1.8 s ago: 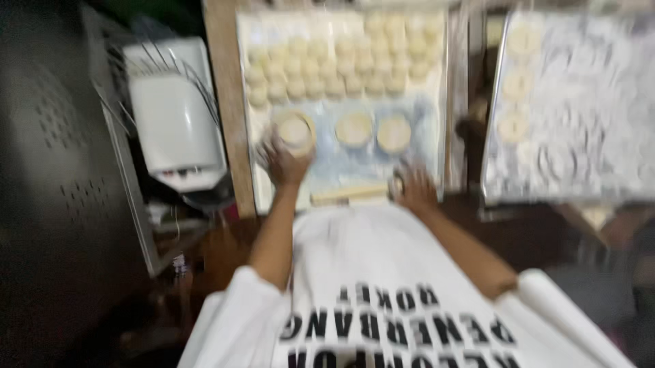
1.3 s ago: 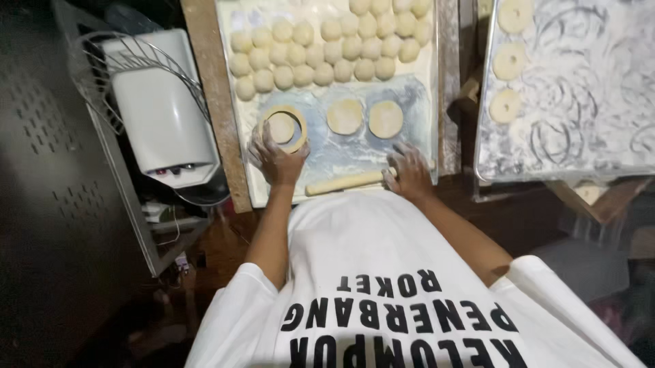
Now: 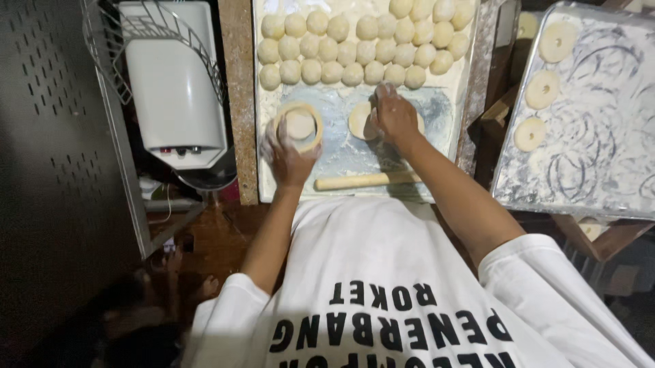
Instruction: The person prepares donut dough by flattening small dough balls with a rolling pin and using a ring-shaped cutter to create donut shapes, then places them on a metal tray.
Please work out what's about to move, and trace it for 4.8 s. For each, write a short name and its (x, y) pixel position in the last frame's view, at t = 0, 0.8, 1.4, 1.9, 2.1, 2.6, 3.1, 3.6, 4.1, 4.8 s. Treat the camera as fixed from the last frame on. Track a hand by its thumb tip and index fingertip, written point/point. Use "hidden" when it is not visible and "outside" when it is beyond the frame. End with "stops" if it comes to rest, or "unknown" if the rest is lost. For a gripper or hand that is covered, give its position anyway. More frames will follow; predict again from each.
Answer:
wooden ring cutter: (298, 127) (304, 118) (303, 116) (304, 119) (301, 120) (307, 128) (311, 128) (311, 129) (369, 123) (355, 128)
small metal hole cutter: hidden hidden (351, 195) (421, 131) (433, 115) (433, 86) stops
left hand: (319, 141)/(283, 117) (324, 135)/(287, 106) (325, 128)/(288, 107) (322, 133)/(287, 108) (323, 133)/(286, 109) (331, 143)/(294, 119) (333, 141)/(299, 118) (334, 143)/(295, 117) (372, 148)/(367, 110) (365, 157)/(351, 116)
right hand: (373, 110)/(379, 95) (342, 150)/(344, 137) (354, 202)/(363, 198) (424, 133)/(431, 125) (423, 126)/(436, 111) (328, 104)/(333, 101) (317, 84)/(325, 89) (337, 101)/(343, 102) (389, 142)/(399, 116) (413, 132)/(424, 107)

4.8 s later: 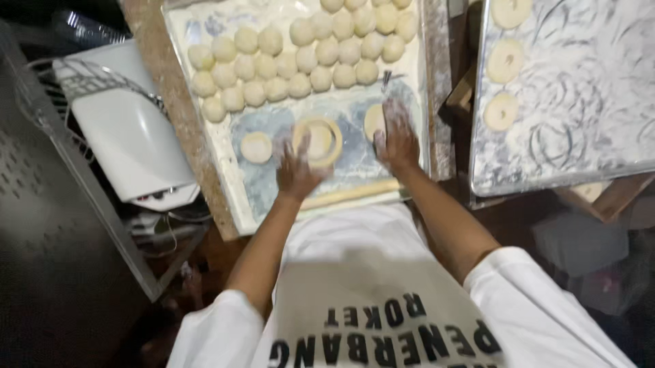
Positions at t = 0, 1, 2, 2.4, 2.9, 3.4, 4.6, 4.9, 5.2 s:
wooden ring cutter: (316, 142) (319, 153) (379, 136) (350, 133) (366, 156) (351, 133) (369, 135) (286, 143) (323, 135)
left hand: (335, 167)/(308, 131) (312, 159)/(316, 143) (390, 158)/(388, 117) (375, 151)/(356, 116) (378, 182)/(380, 137) (373, 152)/(356, 116) (384, 156)/(373, 115) (321, 156)/(276, 134) (344, 156)/(315, 121)
right hand: (379, 131)/(384, 102) (375, 126)/(392, 110) (415, 138)/(426, 113) (416, 139)/(421, 110) (409, 146)/(420, 121) (405, 149)/(424, 122) (403, 145)/(423, 119) (403, 142)/(424, 114) (407, 141)/(430, 118)

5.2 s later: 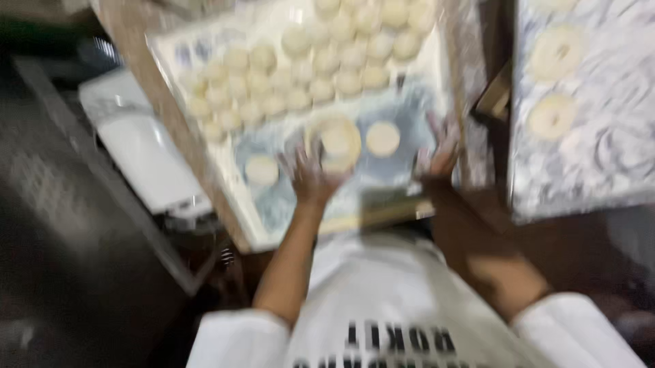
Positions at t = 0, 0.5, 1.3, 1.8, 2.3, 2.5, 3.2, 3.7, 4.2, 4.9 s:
wooden ring cutter: (333, 143) (323, 157) (281, 147) (269, 223) stops
small metal hole cutter: (400, 82) (400, 82) (411, 77) (333, 184) (309, 194) (278, 171) (279, 161) (280, 166) (332, 151) (370, 155)
left hand: (353, 168)/(317, 135) (351, 184)/(300, 154) (305, 173)/(247, 149) (306, 225)/(294, 205) (313, 191)/(309, 176) (274, 166)/(280, 157) (278, 156)/(284, 151) (282, 163)/(293, 159) (334, 148)/(341, 146) (372, 154)/(380, 152)
right hand: (424, 151)/(451, 124) (419, 151)/(443, 121) (406, 80)/(420, 74) (329, 192)/(331, 167) (341, 192)/(340, 170) (379, 199)/(379, 187) (384, 207)/(386, 201) (385, 208)/(387, 204) (387, 210)/(389, 211) (385, 210)/(387, 209)

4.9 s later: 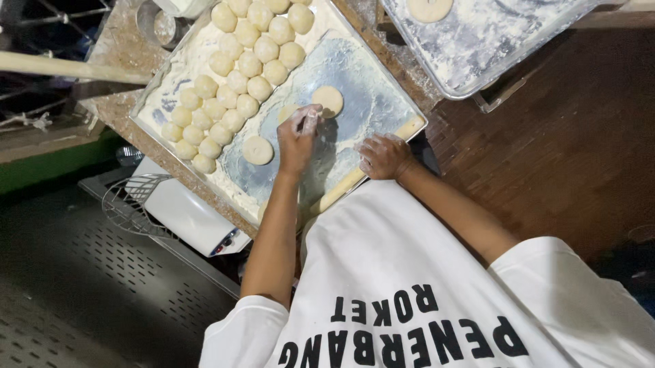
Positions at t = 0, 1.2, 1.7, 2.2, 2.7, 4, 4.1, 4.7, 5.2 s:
flat dough disc: (289, 117) (289, 117) (306, 123) (290, 143) (289, 147) outside outside outside outside
flat dough disc: (327, 101) (328, 103) (343, 128) (410, 88) (464, 50) (470, 49) stops
small metal hole cutter: (316, 113) (302, 147) (323, 152) (340, 156) stops
left hand: (311, 109)/(320, 106) (306, 137)/(302, 130) (307, 132)/(296, 129) (291, 144)/(280, 124) (281, 148)/(283, 137) outside outside (311, 123)/(299, 117) (285, 156)/(274, 148)
right hand: (359, 156)/(362, 154) (330, 109)/(332, 90) (348, 132)/(340, 120) (423, 92)/(416, 59) (450, 67)/(466, 23) outside outside outside outside

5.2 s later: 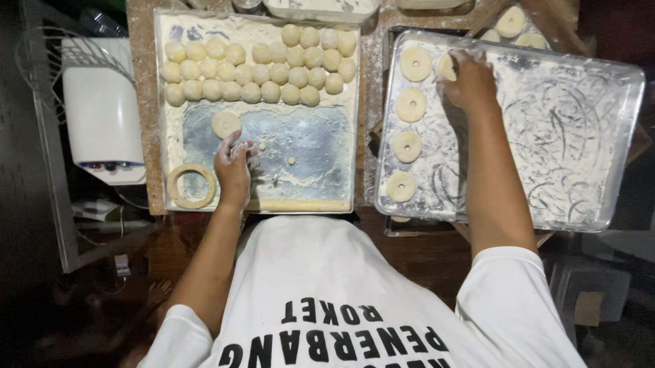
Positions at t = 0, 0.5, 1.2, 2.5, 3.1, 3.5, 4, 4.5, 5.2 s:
flat dough disc: (226, 124) (233, 128) (201, 126) (307, 118) (436, 116) (435, 112) (441, 116) (447, 120) (447, 120)
small dough ball: (291, 35) (291, 35) (291, 35) (291, 35) (291, 35) (291, 35) (291, 35) (279, 36) outside
small dough ball: (309, 37) (309, 37) (309, 37) (309, 37) (309, 37) (309, 37) (309, 37) (320, 42) outside
left hand: (242, 145)/(239, 132) (234, 139)/(222, 115) (179, 107)/(203, 110) (277, 100)/(300, 96) (408, 130)/(414, 103) (404, 123)/(413, 106) (376, 105)/(375, 82) (298, 49)/(290, 42) outside
right hand: (438, 82)/(452, 51) (304, 173)/(305, 146) (237, 129)/(251, 136) (457, 26)/(443, 25) (454, 118)/(460, 105) (426, 125)/(427, 107) (417, 118)/(421, 92) (306, 64)/(315, 58) outside

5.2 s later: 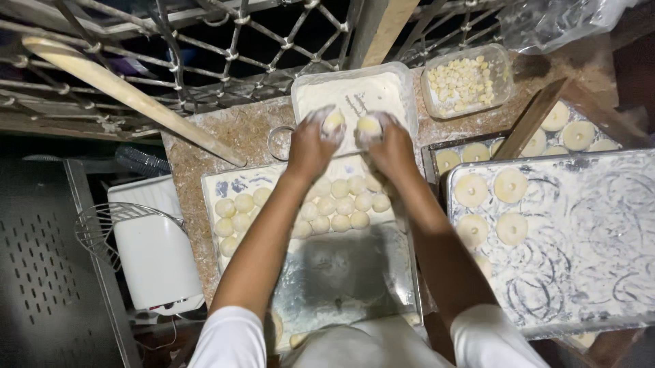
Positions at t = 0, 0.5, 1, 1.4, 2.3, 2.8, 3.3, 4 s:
small dough ball: (333, 124) (342, 136) (337, 123) (316, 223) (326, 266) (326, 266) (326, 266) (319, 272)
small dough ball: (368, 127) (365, 134) (362, 124) (382, 219) (365, 260) stops
small dough ball: (368, 165) (368, 165) (368, 165) (368, 165) (370, 168) (341, 126) (353, 130) (287, 275)
left hand: (344, 130)/(334, 108) (347, 146)/(348, 132) (347, 135)/(339, 126) (327, 220)/(329, 210) (387, 174)/(372, 149) (344, 141)/(351, 115) (351, 144)/(360, 131) (304, 295)/(299, 267)
right hand: (364, 146)/(366, 122) (361, 146)/(359, 136) (361, 138)/(359, 124) (365, 219)/(371, 211) (382, 187)/(387, 161) (392, 193)/(399, 168) (390, 206)/(396, 187) (336, 287)/(326, 261)

